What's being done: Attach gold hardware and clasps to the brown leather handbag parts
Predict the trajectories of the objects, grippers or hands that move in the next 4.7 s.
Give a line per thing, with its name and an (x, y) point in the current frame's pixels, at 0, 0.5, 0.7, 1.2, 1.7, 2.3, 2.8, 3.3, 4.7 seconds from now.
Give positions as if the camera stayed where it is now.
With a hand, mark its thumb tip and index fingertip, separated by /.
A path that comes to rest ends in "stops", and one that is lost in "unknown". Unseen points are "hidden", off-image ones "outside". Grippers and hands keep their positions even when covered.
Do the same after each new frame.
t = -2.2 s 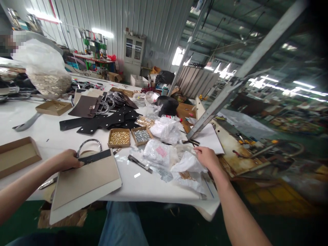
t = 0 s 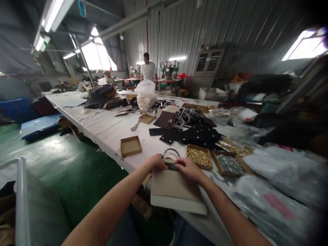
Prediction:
flat dark metal hand tool: (231, 205) (231, 205) (231, 205) (231, 205) (231, 205) (231, 205) (231, 205) (231, 205) (228, 170)
right hand: (176, 166)/(175, 167) (174, 167)/(173, 168) (174, 165)/(173, 167) (173, 167)/(171, 167) (174, 168)/(171, 169) (176, 170)/(172, 174) (180, 171)/(174, 172) (185, 171)/(176, 169) (215, 165)/(223, 161)

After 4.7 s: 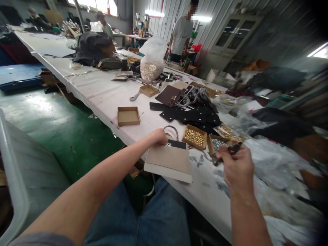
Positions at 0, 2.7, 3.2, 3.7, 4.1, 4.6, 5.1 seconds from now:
flat dark metal hand tool: (228, 152) (176, 138) (176, 136) (177, 136) (175, 134) (174, 137) (176, 138)
right hand: (220, 146)/(228, 144) (173, 122)/(171, 135) (171, 124)/(172, 135) (175, 116)/(178, 129) (170, 112)/(174, 123) (170, 115)/(175, 127) (176, 123)/(178, 135)

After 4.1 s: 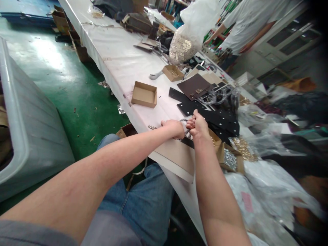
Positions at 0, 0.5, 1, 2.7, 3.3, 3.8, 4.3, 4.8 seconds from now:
flat dark metal hand tool: (191, 130) (191, 133) (195, 135) (197, 138) (189, 133) (190, 133) (189, 131) (190, 134)
right hand: (198, 104)/(196, 118) (201, 108)/(199, 123) (211, 119)/(203, 133) (213, 125)/(203, 139) (196, 106)/(195, 121) (200, 107)/(199, 123) (197, 114)/(191, 129) (205, 117)/(195, 132)

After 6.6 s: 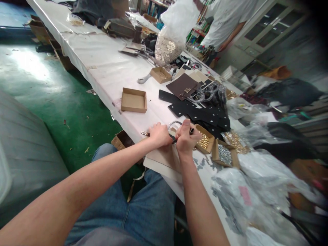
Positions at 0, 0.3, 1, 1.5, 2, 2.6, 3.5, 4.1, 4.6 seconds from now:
flat dark metal hand tool: (182, 136) (181, 131) (177, 132) (183, 137) (180, 137) (184, 141) (176, 134) (179, 142) (172, 136)
right hand: (189, 119)/(182, 133) (189, 104)/(189, 119) (182, 104)/(183, 118) (191, 118)/(188, 133) (187, 119)/(183, 133) (198, 127)/(190, 141) (177, 107)/(180, 121) (189, 128)/(184, 142) (175, 120)/(172, 134)

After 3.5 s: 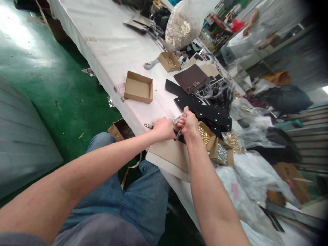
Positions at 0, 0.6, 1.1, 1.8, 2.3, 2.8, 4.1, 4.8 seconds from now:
brown and beige handbag panel with handle: (170, 154) (166, 155) (165, 154) (169, 154) (167, 152) (173, 153) (218, 180) (221, 219)
flat dark metal hand tool: (181, 129) (191, 140) (183, 133) (196, 134) (189, 132) (221, 179) hidden (238, 195)
left hand: (175, 133)/(171, 126) (173, 134)/(170, 126) (174, 134)/(170, 126) (176, 134)/(170, 126) (180, 133)/(170, 125) (177, 134)/(171, 125) (198, 173)/(203, 178) outside
right hand: (187, 100)/(187, 116) (206, 126)/(195, 140) (189, 116)/(181, 130) (214, 116)/(203, 131) (203, 111)/(192, 127) (217, 155)/(215, 166) (224, 189)/(227, 183) (233, 242)/outside

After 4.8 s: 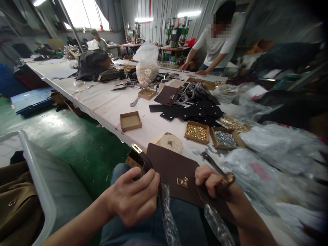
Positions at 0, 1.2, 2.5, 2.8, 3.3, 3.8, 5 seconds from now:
brown and beige handbag panel with handle: (183, 178) (177, 217) (172, 197) (172, 181) (181, 162) (174, 157) (171, 160)
flat dark metal hand tool: (212, 163) (212, 163) (210, 161) (224, 156) (197, 159) (173, 149) (177, 151)
small silver clasp backing plate: hidden (169, 200) (155, 183) (157, 170) (170, 155) (169, 153) (167, 154)
left hand: (155, 198)/(154, 197) (168, 205)/(167, 198) (153, 183)/(157, 181) (155, 169)/(159, 169) (169, 153)/(170, 154) (168, 150)/(169, 151) (167, 151)/(166, 152)
right hand: (203, 194)/(213, 199) (179, 191)/(174, 168) (204, 162)/(211, 159) (218, 156)/(222, 156) (197, 142)/(198, 157) (176, 136)/(179, 150) (188, 138)/(186, 153)

